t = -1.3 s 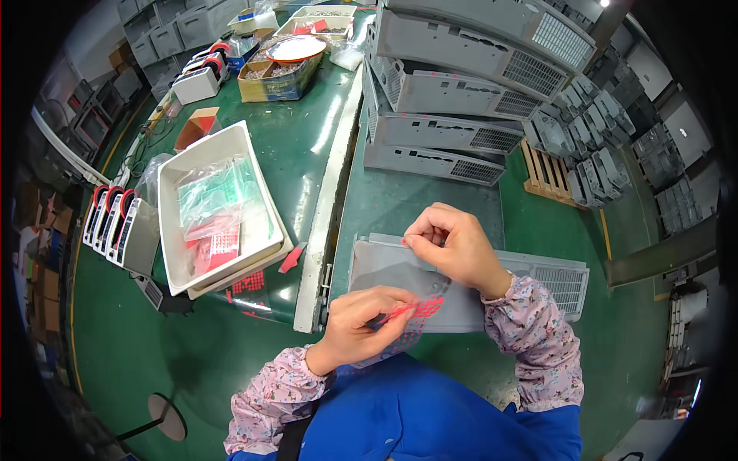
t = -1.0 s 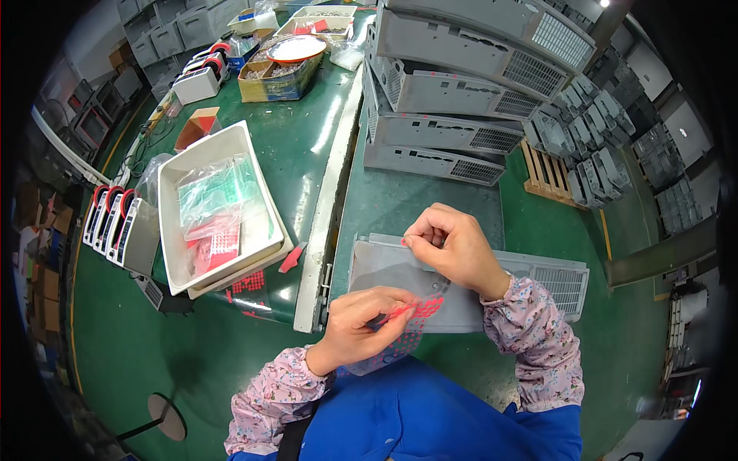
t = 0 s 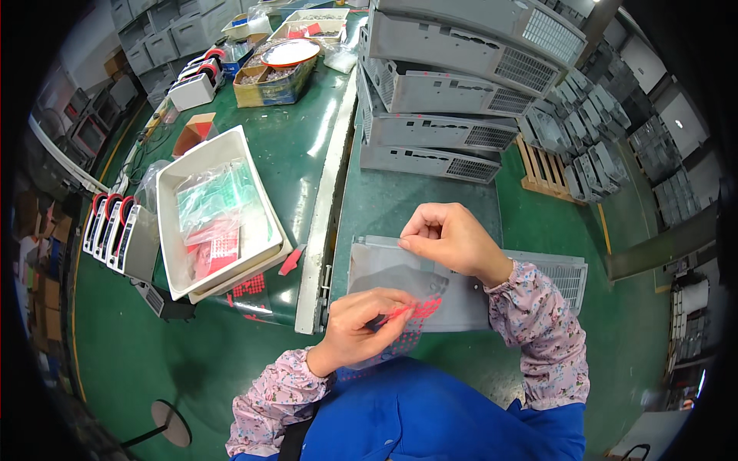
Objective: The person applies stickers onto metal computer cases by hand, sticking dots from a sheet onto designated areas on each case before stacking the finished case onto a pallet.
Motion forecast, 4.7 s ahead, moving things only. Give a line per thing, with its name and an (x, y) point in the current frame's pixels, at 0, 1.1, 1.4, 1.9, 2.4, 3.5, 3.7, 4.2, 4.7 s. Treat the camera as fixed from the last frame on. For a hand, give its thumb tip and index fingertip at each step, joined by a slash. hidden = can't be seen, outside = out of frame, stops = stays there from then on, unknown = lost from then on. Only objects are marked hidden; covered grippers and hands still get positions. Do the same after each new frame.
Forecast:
clear sheet of red dot stickers: (404, 334) (405, 317) (386, 299) (301, 363) (334, 325) (336, 314) (316, 307) (306, 305) (314, 302)
gray metal computer case: (465, 288) (465, 288) (463, 249) (433, 256) (435, 272) (544, 276) (540, 290) (450, 269) (433, 252)
small red dot sticker: (400, 243) (399, 221) (411, 188) hidden hidden hidden hidden hidden hidden
left hand: (407, 313)/(401, 314) (405, 287)/(397, 289) (401, 233)/(399, 235) (319, 327)/(320, 327) (366, 355)/(369, 350) (321, 341)/(324, 337) (305, 338)/(308, 334) (304, 342)/(305, 337) (305, 332)/(304, 326)
right hand: (405, 243)/(411, 244) (420, 212)/(421, 214) (482, 197)/(491, 208) (503, 195)/(520, 216) (517, 221)/(536, 250) (584, 248)/(587, 263) (584, 261)/(578, 269) (491, 210)/(495, 209) (454, 178)/(451, 184)

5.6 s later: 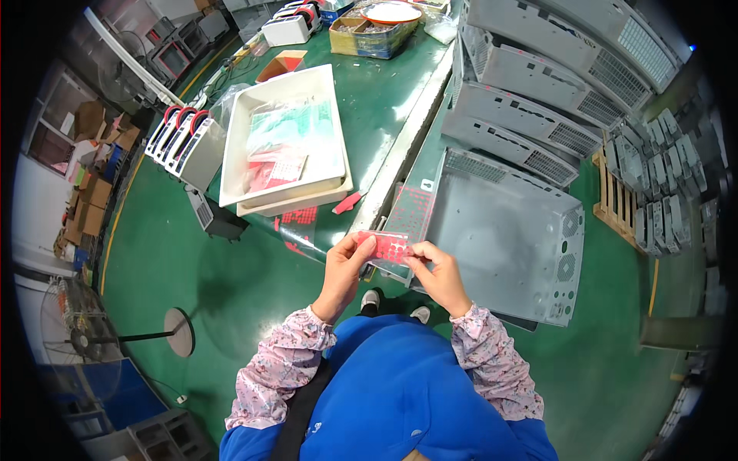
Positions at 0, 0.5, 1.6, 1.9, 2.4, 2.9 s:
clear sheet of red dot stickers: (404, 225) (398, 245) (466, 245) (459, 241) (459, 241) hidden
left hand: (369, 240)/(376, 237) (369, 259)/(375, 244) (315, 278)/(322, 270) (280, 380)/(308, 350) (205, 425)/(207, 404) (211, 331)/(213, 322)
right hand: (406, 261)/(406, 254) (411, 263)/(405, 257) (495, 259)/(490, 249) (478, 320)/(475, 316) (436, 319)/(433, 315) (248, 388)/(221, 390)

